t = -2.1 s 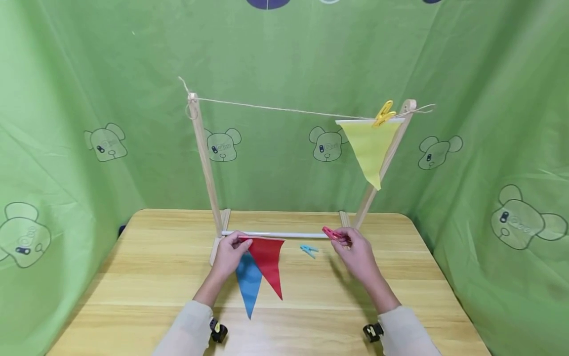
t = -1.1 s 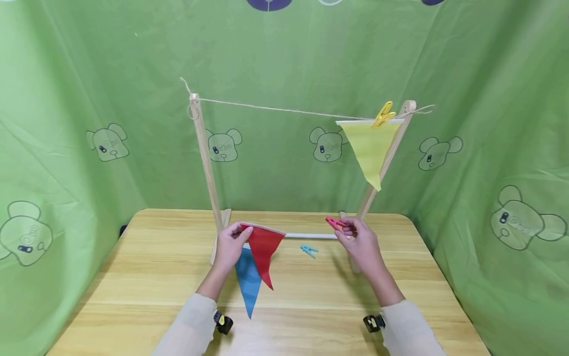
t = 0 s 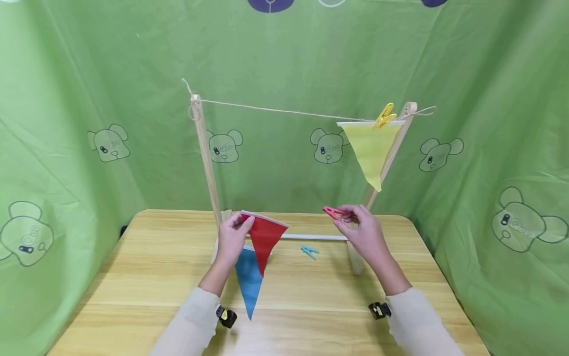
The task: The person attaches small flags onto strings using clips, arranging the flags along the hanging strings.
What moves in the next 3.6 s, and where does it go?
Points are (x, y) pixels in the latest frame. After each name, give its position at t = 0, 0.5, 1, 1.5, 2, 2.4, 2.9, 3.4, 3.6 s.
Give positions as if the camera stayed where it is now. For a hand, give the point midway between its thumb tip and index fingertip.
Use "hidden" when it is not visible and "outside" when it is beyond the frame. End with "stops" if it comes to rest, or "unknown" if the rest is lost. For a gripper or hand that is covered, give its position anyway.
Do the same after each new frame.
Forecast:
red triangular flag: (265, 237) (266, 231) (269, 223) (267, 213) (270, 207) (274, 200) (278, 193) (282, 186) (286, 182)
red clothespin: (333, 213) (334, 206) (332, 197) (333, 189) (333, 181) (334, 171) (335, 159) (336, 146) (336, 141)
left hand: (267, 216) (268, 211) (269, 203) (266, 194) (269, 187) (273, 181) (278, 172) (282, 165) (285, 160)
right hand: (350, 216) (351, 208) (350, 199) (351, 192) (351, 184) (353, 175) (356, 162) (357, 149) (357, 143)

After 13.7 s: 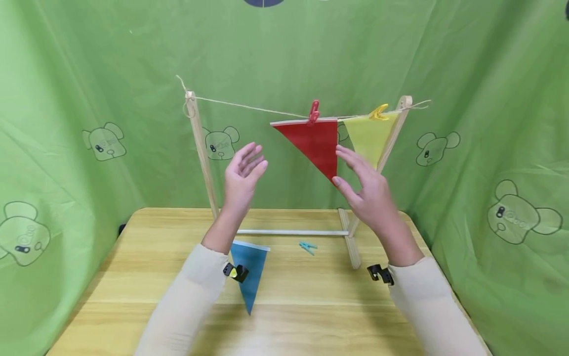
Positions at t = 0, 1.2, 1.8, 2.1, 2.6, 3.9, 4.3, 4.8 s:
left hand: (275, 152) (261, 210) (257, 229) (255, 234) (254, 237) (254, 241) (257, 242) (259, 248)
right hand: (347, 166) (341, 216) (331, 235) (328, 240) (327, 247) stops

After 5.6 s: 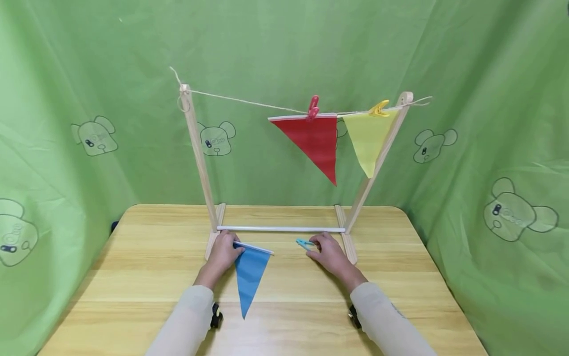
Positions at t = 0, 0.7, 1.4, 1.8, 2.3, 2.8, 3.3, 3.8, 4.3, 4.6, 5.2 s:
blue triangular flag: (251, 270) (249, 270) (255, 269) (255, 269) (256, 268) (256, 266) (256, 260) (257, 257) (257, 252) (259, 248) (256, 234)
light blue clothespin: (305, 244) (305, 245) (306, 247) (309, 246) (313, 243) (315, 240) (315, 236) (314, 232) (310, 226) (309, 221) (305, 213)
left hand: (256, 246) (257, 247) (257, 246) (258, 246) (259, 244) (260, 240) (260, 237) (261, 235) (261, 232) (262, 227) (260, 216)
right hand: (321, 247) (321, 247) (323, 247) (325, 246) (329, 242) (331, 240) (331, 238) (330, 234) (326, 226) (326, 222) (322, 215)

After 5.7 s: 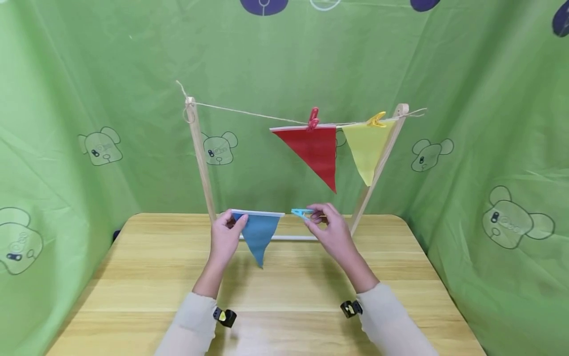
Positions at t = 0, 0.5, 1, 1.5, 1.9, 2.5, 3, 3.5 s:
blue triangular flag: (259, 231) (257, 221) (255, 215) (253, 207) (253, 200) (251, 188) (251, 176) (250, 166)
light blue clothespin: (301, 213) (301, 203) (301, 194) (298, 184) (295, 177) (290, 163) (282, 147) (274, 133)
left hand: (261, 216) (258, 206) (255, 198) (251, 189) (250, 182) (247, 170) (246, 157) (244, 148)
right hand: (320, 215) (320, 205) (320, 196) (317, 185) (314, 178) (309, 165) (301, 148) (292, 135)

